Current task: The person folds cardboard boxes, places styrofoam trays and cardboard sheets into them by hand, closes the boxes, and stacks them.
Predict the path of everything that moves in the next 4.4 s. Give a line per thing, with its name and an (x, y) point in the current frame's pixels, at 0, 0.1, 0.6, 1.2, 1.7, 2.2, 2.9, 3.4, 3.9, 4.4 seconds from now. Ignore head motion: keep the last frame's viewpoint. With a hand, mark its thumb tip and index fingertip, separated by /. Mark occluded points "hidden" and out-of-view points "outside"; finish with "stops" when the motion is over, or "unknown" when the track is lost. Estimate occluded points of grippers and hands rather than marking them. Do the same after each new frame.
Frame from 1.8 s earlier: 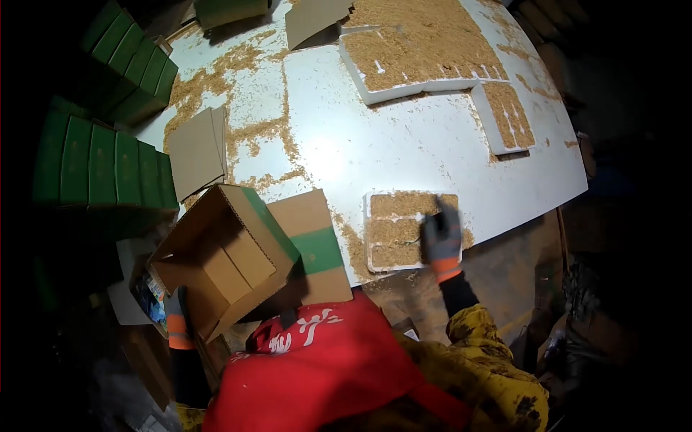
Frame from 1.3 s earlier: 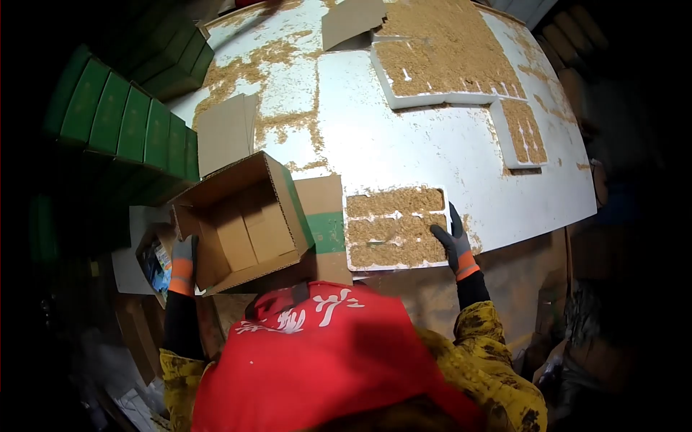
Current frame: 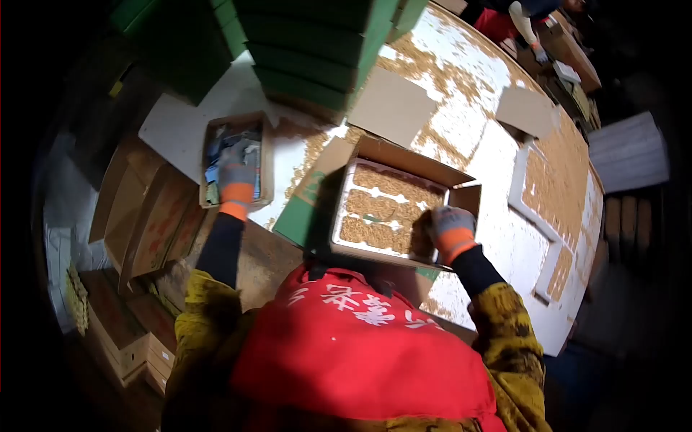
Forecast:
green and brown cardboard box: (398, 207) (396, 212) (396, 212) (396, 212) (396, 212) (400, 229) (395, 206) (388, 209) (528, 120) hidden
brown cardboard sheet: (390, 106) (390, 106) (390, 106) (390, 105) (462, 141) (440, 212) (404, 220) hidden hidden hidden
thin green leaf: (373, 219) (373, 219) (406, 167) hidden hidden hidden hidden hidden hidden hidden
small printed leaflet: hidden hidden (231, 153) (219, 164) (341, 163) hidden hidden hidden hidden hidden
left hand: (251, 152)/(244, 144) (251, 159)/(235, 150) (245, 164)/(232, 157) (215, 164)/(212, 164) (363, 154)/(373, 143) (341, 189)/(333, 156) (348, 179)/(345, 167) (374, 214)/(356, 190) outside unknown
right hand: (425, 228)/(440, 221) (417, 216)/(427, 209) (403, 188)/(400, 187) (389, 141)/(392, 108) (495, 150)/(494, 147) (478, 238)/(506, 213) (441, 231)/(446, 215) (431, 228)/(443, 211) (555, 203)/(542, 178) unknown

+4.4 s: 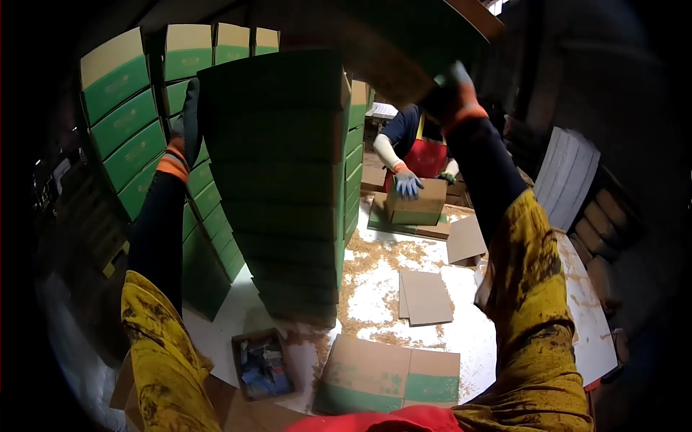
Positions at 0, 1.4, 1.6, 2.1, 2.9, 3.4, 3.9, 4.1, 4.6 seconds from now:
green and brown cardboard box: (400, 43) (362, 65) (362, 65) (362, 65) (362, 65) (362, 65) hidden hidden hidden
green and brown cardboard box: (389, 376) (420, 347) (446, 357) (437, 362) (430, 379) (418, 375) (365, 384) (368, 382) (358, 383)
styrofoam tray filled with husks: (562, 325) (562, 325) (562, 325) (562, 325) (562, 325) (562, 325) (562, 325) (562, 325) (540, 355)
left hand: (190, 89)/(205, 88) (335, 339)/(319, 325) (387, 349)/(394, 332) (391, 338)/(387, 334) (403, 369)/(392, 349) (387, 356)/(379, 342) (334, 354)/(334, 349) (327, 357)/(324, 354) (318, 356)/(312, 353)
right hand: (431, 57)/(413, 60) (493, 352)/(493, 343) (492, 361)/(495, 349) (444, 391)/(444, 372) (444, 362)/(454, 331) (458, 360)/(455, 345) (455, 413)/(452, 390) (542, 346)/(558, 337) (538, 380)/(544, 374)

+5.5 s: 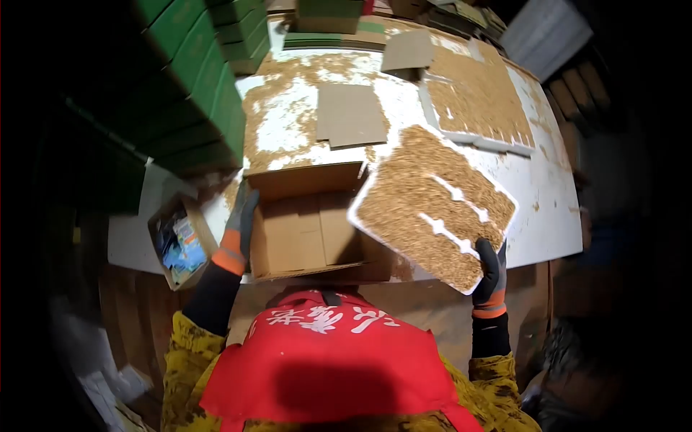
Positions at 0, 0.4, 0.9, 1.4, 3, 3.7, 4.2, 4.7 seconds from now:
green and brown cardboard box: (307, 221) (306, 239) (306, 229) (306, 229) (307, 229) hidden hidden hidden
styrofoam tray filled with husks: (435, 207) (319, 225) (315, 237) (320, 244) hidden hidden hidden hidden
left hand: (252, 199)/(248, 187) (229, 199)/(238, 189) (185, 234)/(171, 239) (170, 237)/(171, 245) (283, 243)/(263, 225) unknown
right hand: (483, 243)/(487, 221) (340, 221)/(356, 182) (338, 220)/(350, 213) (362, 134)/(390, 112) (341, 229)/(357, 203) outside unknown

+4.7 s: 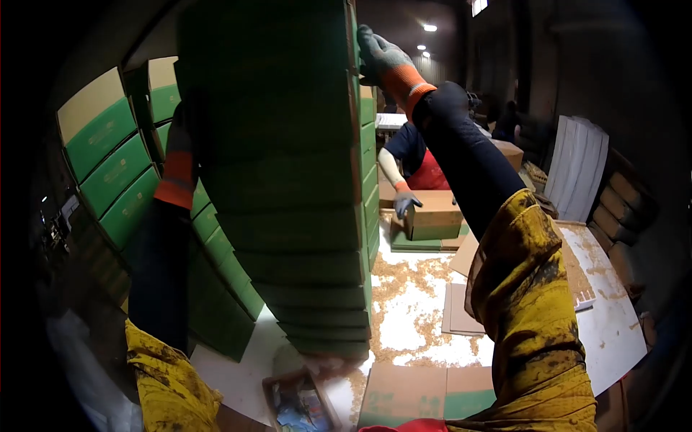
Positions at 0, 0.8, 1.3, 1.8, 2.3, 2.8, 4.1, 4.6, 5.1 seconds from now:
green and brown cardboard box: (270, 108) hidden hidden hidden hidden hidden (50, 204) (64, 220) (85, 227)
green and brown cardboard box: (427, 395) (428, 403) (484, 391) (524, 372) stops
small cardboard box of leaflets: (299, 404) (305, 405) (378, 415) (438, 400) stops
pile of flattened green and brown boxes: (427, 397) (428, 404) (484, 393) (525, 374) stops
tall stack of green boxes: (287, 189) (287, 189) (287, 189) (287, 189) (305, 222) (273, 321) (112, 298) (112, 274) (115, 276)
left hand: (192, 109)/(193, 101) (284, 396)/(271, 384) (360, 413)/(344, 401) (271, 322)/(251, 307) (229, 230)/(229, 222) (180, 305)/(163, 285) (94, 363)/(99, 347) (92, 348)/(90, 333) (104, 353)/(102, 341)
right hand: (364, 35)/(354, 45) (390, 424)/(392, 400) (464, 405)/(462, 393) (413, 327)/(413, 319) (376, 286)/(361, 292) (363, 336)/(352, 335) (249, 358)/(247, 359) (209, 291)/(210, 280) (126, 108)/(127, 96)

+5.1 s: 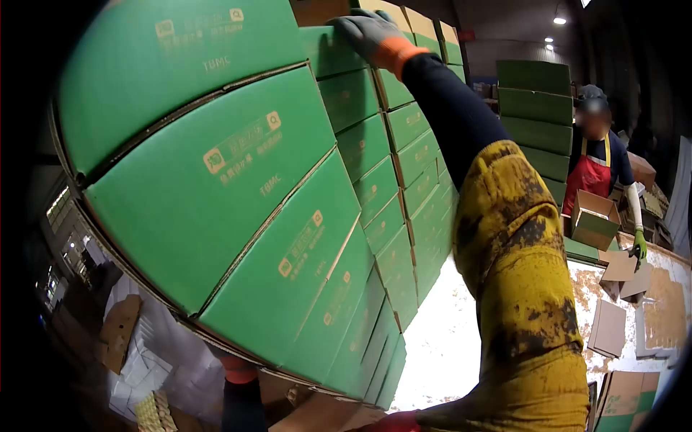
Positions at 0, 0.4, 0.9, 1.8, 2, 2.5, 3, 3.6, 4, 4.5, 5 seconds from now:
green and brown cardboard box: (222, 178) (211, 168) (220, 226) hidden hidden hidden hidden hidden hidden hidden hidden
tall stack of green boxes: (270, 243) (264, 240) (278, 297) (286, 318) (282, 317) (317, 316) (313, 308) (393, 364) stops
left hand: (221, 331)/(222, 315) (230, 330)/(229, 319) (265, 379)/(260, 371) (263, 356)/(255, 346) (265, 349)/(257, 339) (326, 408)/(325, 402) (332, 394)/(327, 386) (327, 372)/(321, 360) (354, 413)/(353, 401) outside/(542, 424) (617, 396)/(602, 389)
right hand: (340, 28)/(334, 17) (346, 40)/(346, 24) (388, 351)/(402, 322) (347, 379)/(374, 354) (349, 375)/(371, 354) (344, 386)/(342, 375) (343, 385)/(344, 375) (361, 375)/(369, 369) outside/(443, 424) unknown

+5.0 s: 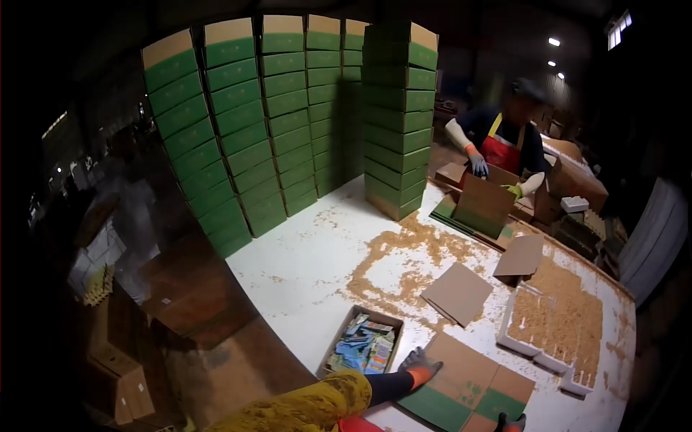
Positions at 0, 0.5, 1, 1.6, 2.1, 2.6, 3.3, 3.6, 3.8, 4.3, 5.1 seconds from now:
green and brown cardboard box: (467, 389) (510, 376) (493, 400) (489, 399) (493, 401) (521, 379) (444, 379) (438, 383) (438, 386) (447, 379) (460, 391)
styrofoam tray filled with husks: (584, 365) (584, 365) (584, 365) (584, 365) (584, 365) (584, 365) (584, 365) (583, 368) (576, 389) outside (503, 403)
left hand: (443, 365)/(423, 346) (487, 366)/(484, 331) (489, 373)/(481, 369) (489, 400)/(479, 392) (490, 373)/(475, 347) (500, 353)/(501, 348) (423, 359)/(417, 345) (422, 364)/(419, 349) (428, 363)/(425, 347) (441, 359)/(441, 342) (452, 356)/(454, 348)
right hand: (502, 415)/(515, 417) (547, 413)/(552, 403) (516, 407)/(541, 375) outside/(514, 429) (520, 405)/(535, 383) (568, 394)/(558, 389) (545, 396)/(547, 386) (572, 382)/(591, 372) (562, 416)/(580, 400) outside (554, 420)/(567, 402)

